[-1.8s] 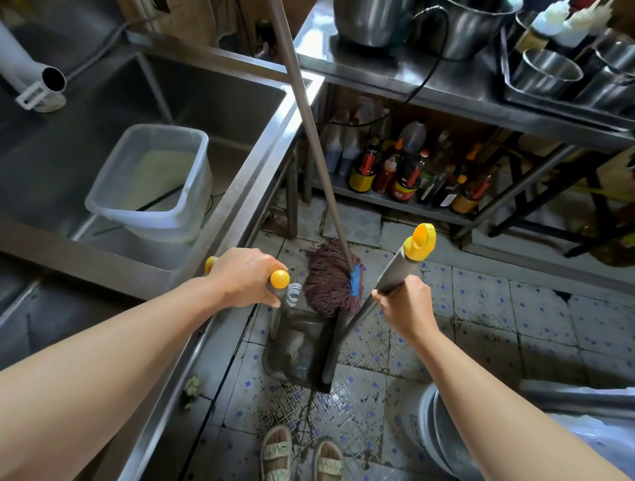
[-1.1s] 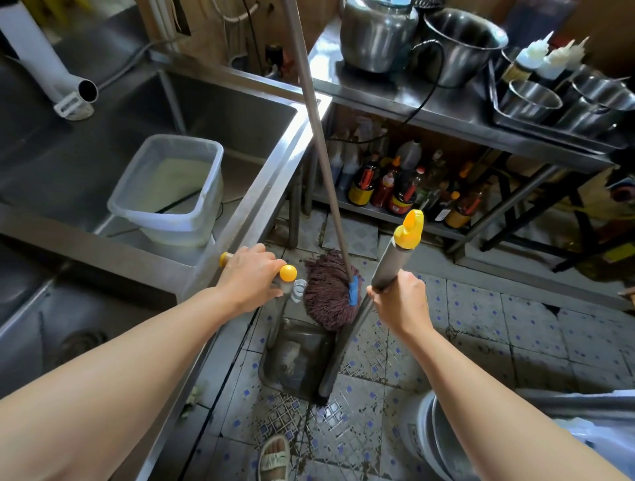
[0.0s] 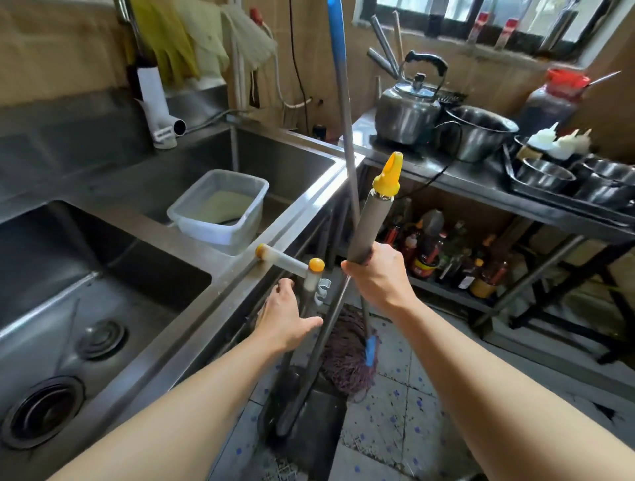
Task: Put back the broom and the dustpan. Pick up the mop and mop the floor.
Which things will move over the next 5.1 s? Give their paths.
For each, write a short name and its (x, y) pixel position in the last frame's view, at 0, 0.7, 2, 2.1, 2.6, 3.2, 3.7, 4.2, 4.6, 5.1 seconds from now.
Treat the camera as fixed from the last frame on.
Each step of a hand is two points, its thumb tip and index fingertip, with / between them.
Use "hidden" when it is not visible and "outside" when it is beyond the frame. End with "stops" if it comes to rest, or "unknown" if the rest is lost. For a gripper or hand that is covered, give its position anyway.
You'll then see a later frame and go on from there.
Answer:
grey broom with yellow tip: (332, 315) (331, 283) (320, 286) (319, 282) (325, 256) stops
maroon string mop with blue grip: (354, 203) (354, 203) (354, 203) (354, 203) (354, 203) (354, 203) (354, 203) (354, 203) (359, 169) (351, 178)
left hand: (322, 314)/(292, 278) (340, 291)/(307, 278) (329, 298)/(305, 277) (328, 300)/(300, 274) (356, 310)/(328, 294) (440, 267)/(400, 253) (429, 205)/(398, 199) (404, 168)/(378, 169) (369, 164)/(347, 166) (371, 173)/(351, 171)
right hand: (346, 261)/(354, 268) (330, 255)/(336, 252) (322, 255)/(328, 248) (325, 256)/(330, 248) (380, 274)/(396, 251) (470, 256)/(482, 236) (456, 193)/(469, 186) (408, 153)/(413, 148) (362, 146)/(362, 143) (350, 157)/(346, 158)

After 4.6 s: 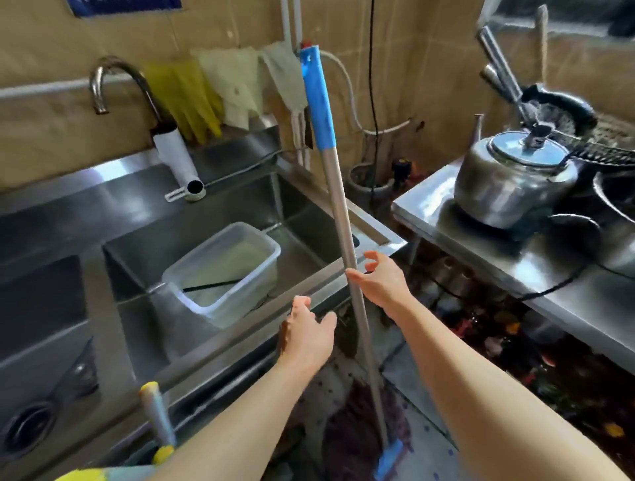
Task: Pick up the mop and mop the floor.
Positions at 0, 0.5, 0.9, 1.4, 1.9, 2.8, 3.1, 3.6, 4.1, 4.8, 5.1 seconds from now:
maroon string mop with blue grip: (354, 283) (352, 285) (398, 308) (468, 412) hidden hidden hidden hidden hidden hidden hidden
left hand: (330, 308)/(309, 295) (333, 319)/(315, 303) (347, 351)/(329, 331) (388, 442)/(371, 394) outside unknown
right hand: (347, 265)/(363, 252) (340, 268)/(341, 264) (385, 290)/(388, 286) (470, 340)/(476, 343) outside unknown

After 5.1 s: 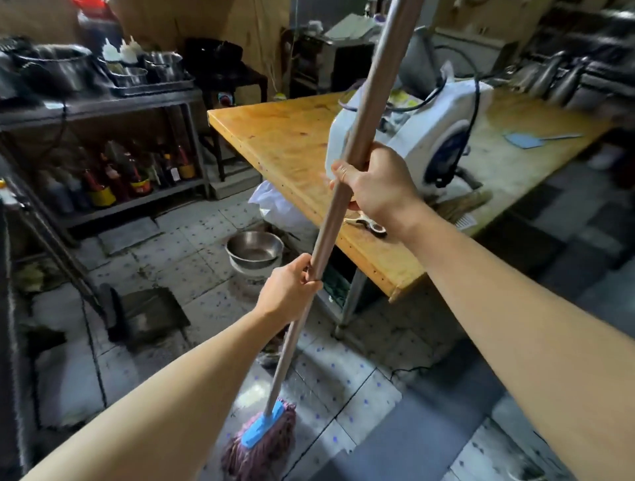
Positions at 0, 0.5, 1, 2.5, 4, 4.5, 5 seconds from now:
maroon string mop with blue grip: (322, 253) (513, 296) outside (529, 426) outside outside (563, 474)
left hand: (318, 282)/(313, 273) (478, 331)/(472, 321) (575, 340)/(575, 332) (473, 414)/(481, 407) outside (538, 473)/(523, 472) (548, 435)/(532, 436)
right hand: (329, 158)/(337, 167) (569, 216)/(574, 220) outside (557, 421)/(547, 410) outside outside outside

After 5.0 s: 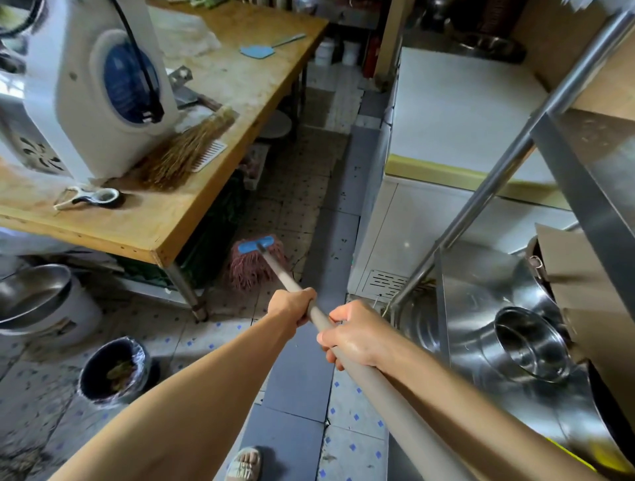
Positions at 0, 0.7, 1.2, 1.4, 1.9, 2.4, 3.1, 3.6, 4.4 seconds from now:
maroon string mop with blue grip: (317, 317) (290, 342) (273, 346) (265, 333) (257, 284) (272, 347) (276, 389) (256, 341) (292, 402)
left hand: (314, 294)/(307, 302) (291, 327)/(286, 333) (275, 333)/(275, 338) (268, 320)/(268, 325) (259, 274)/(259, 276) (269, 330)/(271, 334) (273, 371)/(273, 375) (256, 326)/(257, 329) (287, 382)/(285, 385)
right hand: (322, 340)/(322, 337) (285, 346)/(284, 347) (271, 352)/(261, 351) (260, 338)/(252, 338) (254, 290)/(247, 281) (270, 351)/(258, 345) (275, 397)/(265, 397) (252, 339)/(246, 342) (293, 410)/(280, 408)

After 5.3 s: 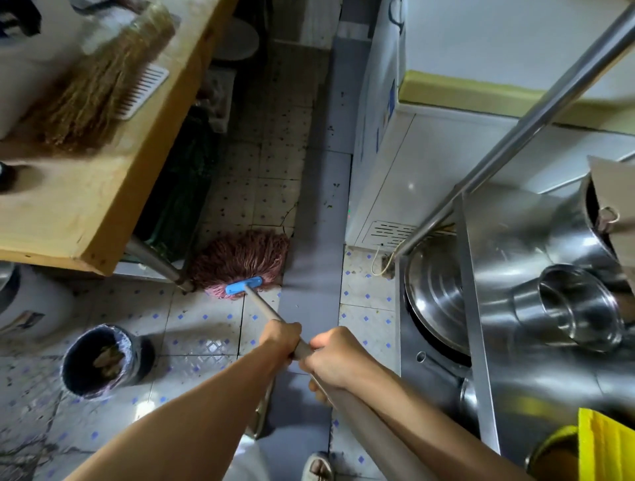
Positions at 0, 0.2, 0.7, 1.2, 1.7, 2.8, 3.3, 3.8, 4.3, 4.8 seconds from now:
maroon string mop with blue grip: (302, 350) (299, 365) (279, 355) (277, 308) (260, 233) (287, 289) (298, 282) (276, 343) (254, 453) outside
left hand: (294, 331)/(295, 339) (296, 344)/(295, 352) (281, 328)/(280, 336) (276, 292)/(277, 296) (263, 217)/(261, 225) (289, 262)/(289, 267) (308, 258)/(306, 262) (286, 320)/(284, 316) (271, 411)/(270, 415) outside
right hand: (309, 362)/(301, 366) (291, 386)/(295, 383) (273, 363)/(271, 362) (269, 311)/(262, 299) (253, 230)/(257, 232) (272, 304)/(269, 282) (282, 292)/(285, 266) (263, 352)/(254, 340) outside/(230, 480) outside

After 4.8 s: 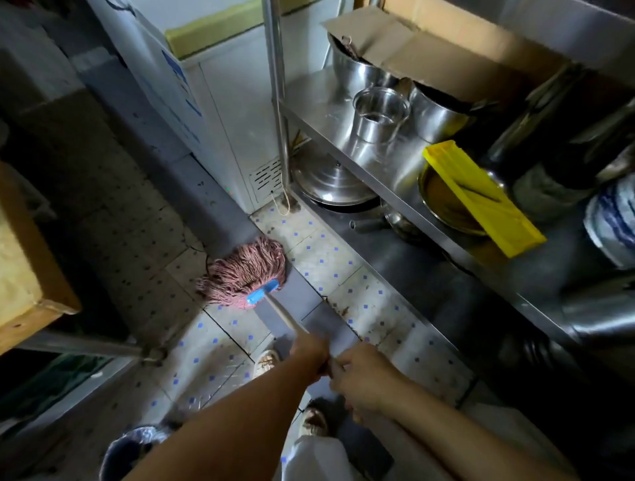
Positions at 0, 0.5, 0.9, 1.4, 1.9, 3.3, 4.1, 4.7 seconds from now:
maroon string mop with blue grip: (332, 365) (305, 355) (275, 302) (242, 240) (241, 235) (204, 176) (224, 197) (223, 205)
left hand: (319, 339)/(321, 350) (300, 330)/(301, 339) (269, 284)/(266, 292) (240, 232)/(238, 234) (240, 227)/(239, 232) (205, 175)/(201, 175) (224, 192)/(219, 196) (224, 199)/(219, 208)
right hand: (328, 374)/(331, 375) (303, 364)/(300, 359) (267, 307)/(263, 305) (236, 242)/(227, 238) (234, 233)/(227, 232) (197, 175)/(194, 171) (221, 190)/(219, 195) (211, 188)/(214, 199)

